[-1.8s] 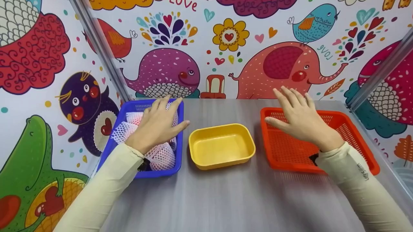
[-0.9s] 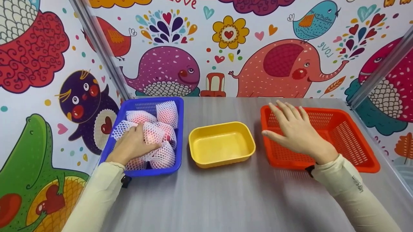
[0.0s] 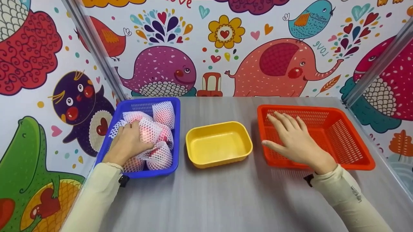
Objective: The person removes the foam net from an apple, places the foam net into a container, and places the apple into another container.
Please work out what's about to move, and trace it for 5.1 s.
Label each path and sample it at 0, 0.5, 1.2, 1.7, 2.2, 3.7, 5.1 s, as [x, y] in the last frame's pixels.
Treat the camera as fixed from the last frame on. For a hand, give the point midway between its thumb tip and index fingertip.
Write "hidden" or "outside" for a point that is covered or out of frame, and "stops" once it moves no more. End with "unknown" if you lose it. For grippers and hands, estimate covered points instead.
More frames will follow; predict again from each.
pale red-yellow apple: [148, 132] [152, 129] [195, 152] [220, 180] [219, 187] [223, 184] [255, 186]
white foam net: [150, 131] [154, 129] [199, 152] [222, 180] [222, 187] [225, 185] [228, 173]
left hand: [145, 135] [152, 133] [195, 153] [219, 183] [219, 189] [221, 185] [208, 172]
right hand: [265, 132] [265, 134] [265, 147] [260, 165] [259, 169] [234, 189] [251, 189]

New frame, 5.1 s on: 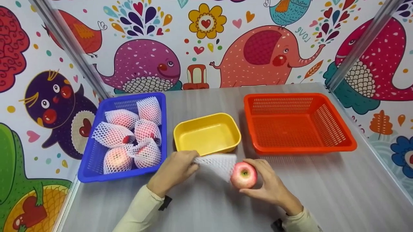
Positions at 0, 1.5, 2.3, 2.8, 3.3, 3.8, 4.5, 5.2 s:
pale red-yellow apple: [244, 175] [257, 156] [264, 110] [259, 114] stops
white foam net: [217, 165] [198, 134] stops
left hand: [197, 165] [197, 174] [197, 182] [193, 185] [196, 184] [198, 178] [181, 161] [157, 149]
right hand: [241, 179] [255, 159] [263, 115] [257, 116] [255, 112] [251, 141] [250, 166] [249, 174]

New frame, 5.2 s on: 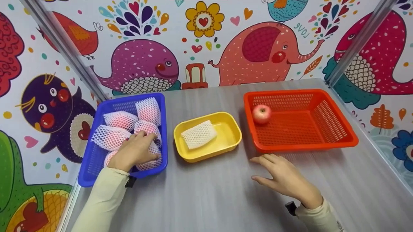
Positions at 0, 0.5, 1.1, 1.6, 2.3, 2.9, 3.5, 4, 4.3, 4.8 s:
red apple: [149, 157] [151, 157] [151, 155] [150, 145] [211, 178] [214, 181] [212, 182] [221, 181] [224, 179] [231, 182]
white foam net: [150, 157] [154, 157] [154, 155] [152, 143] [212, 178] [215, 181] [213, 182] [223, 181] [224, 180] [229, 183]
left hand: [158, 150] [155, 160] [155, 158] [156, 149] [212, 181] [214, 186] [209, 186] [219, 184] [222, 183] [225, 185]
right hand: [252, 173] [251, 176] [252, 178] [253, 178] [250, 179] [248, 183] [244, 185] [237, 183] [234, 183] [237, 185]

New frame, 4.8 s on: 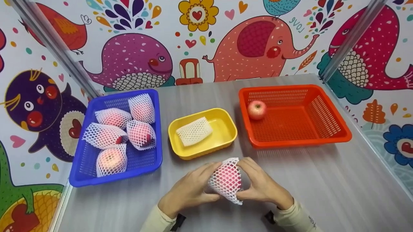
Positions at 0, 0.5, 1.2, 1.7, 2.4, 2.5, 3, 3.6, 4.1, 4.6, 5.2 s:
red apple: [227, 179] [236, 172] [252, 169] [253, 169] [252, 169] [252, 169] [253, 164] [284, 109] [280, 106] [275, 109] [277, 110]
white foam net: [225, 180] [222, 173] [210, 133] [208, 138] stops
left hand: [221, 182] [207, 178] [196, 141] [195, 146] [195, 153] [194, 158] [194, 170] stops
right hand: [233, 182] [238, 175] [252, 174] [253, 173] [252, 173] [252, 173] [254, 167] [282, 113] [276, 106] [272, 109] [269, 122]

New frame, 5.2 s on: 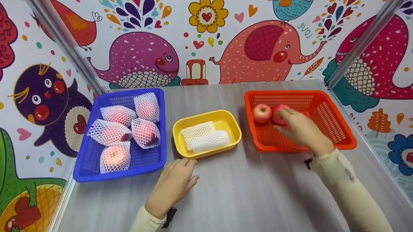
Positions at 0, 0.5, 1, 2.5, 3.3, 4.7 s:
red apple: [146, 133] [146, 133] [146, 133] [148, 136] [150, 120] [217, 178]
white foam net: [145, 131] [145, 131] [145, 131] [149, 136] [153, 120] [219, 178]
left hand: [196, 173] [199, 174] [192, 173] [147, 135] [149, 124] [217, 181]
right hand: [274, 126] [262, 162] [257, 165] [252, 189] [251, 192] [234, 185]

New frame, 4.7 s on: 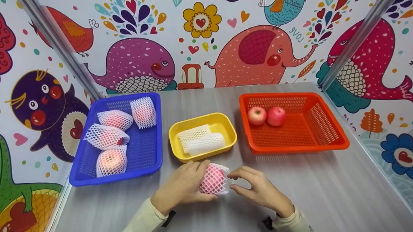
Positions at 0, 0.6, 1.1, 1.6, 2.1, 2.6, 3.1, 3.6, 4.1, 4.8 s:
red apple: [212, 179] [224, 182] [231, 179] [237, 179] [239, 178] [241, 178] [238, 178] [238, 176] [289, 115] [292, 113]
white foam net: [214, 179] [223, 183] [218, 178] [205, 131] [207, 126] [205, 127] [199, 126] stops
left hand: [213, 182] [223, 186] [205, 180] [194, 137] [198, 132] [194, 136] [194, 153] [188, 177] [186, 181] [181, 190]
right hand: [229, 186] [227, 186] [231, 183] [237, 183] [239, 183] [240, 183] [238, 183] [239, 180] [289, 120] [299, 112]

